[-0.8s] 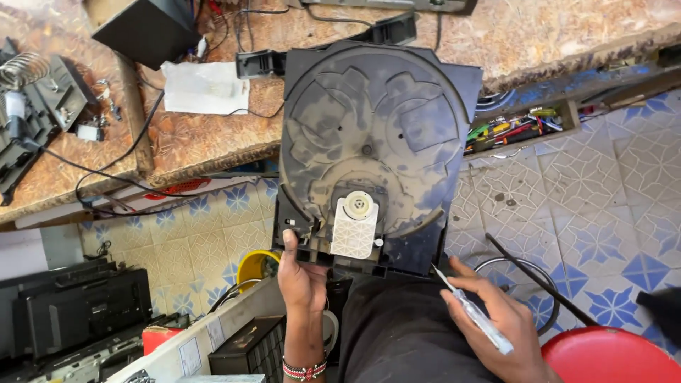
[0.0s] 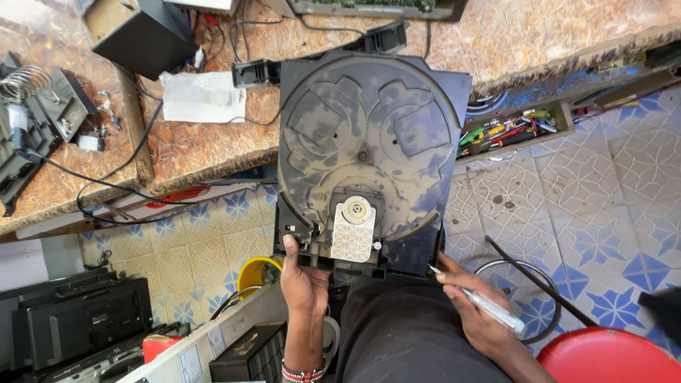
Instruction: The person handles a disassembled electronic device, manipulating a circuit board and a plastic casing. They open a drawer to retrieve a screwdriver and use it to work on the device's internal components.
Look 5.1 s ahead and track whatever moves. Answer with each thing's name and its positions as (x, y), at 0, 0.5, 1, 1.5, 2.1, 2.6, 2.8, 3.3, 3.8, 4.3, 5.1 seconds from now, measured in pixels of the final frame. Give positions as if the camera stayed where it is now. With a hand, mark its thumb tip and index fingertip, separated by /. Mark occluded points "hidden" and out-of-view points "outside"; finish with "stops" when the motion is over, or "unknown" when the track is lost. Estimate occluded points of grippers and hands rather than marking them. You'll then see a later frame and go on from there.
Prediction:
clear-handled tester screwdriver: (481, 302) (469, 308) (469, 313) (474, 313) (483, 298) (488, 289) (487, 292) (494, 283) (481, 284) (479, 288) (441, 232)
left hand: (287, 240)/(304, 226) (288, 240)/(304, 223) (289, 241)/(304, 225) (288, 241)/(303, 225) (287, 241)/(306, 223) (286, 240)/(305, 221) (286, 239)/(309, 221) (284, 239)/(310, 221) (393, 273)/(375, 262) (393, 262)/(366, 239) (391, 255)/(372, 239)
right hand: (449, 288)/(439, 279) (452, 305)/(445, 282) (448, 309)/(445, 277) (454, 308)/(452, 274) (463, 290)/(447, 272) (457, 282)/(440, 269) (455, 280)/(442, 271) (461, 271)/(448, 263) (449, 274)/(438, 267) (444, 273)/(433, 271) (411, 238)/(443, 199)

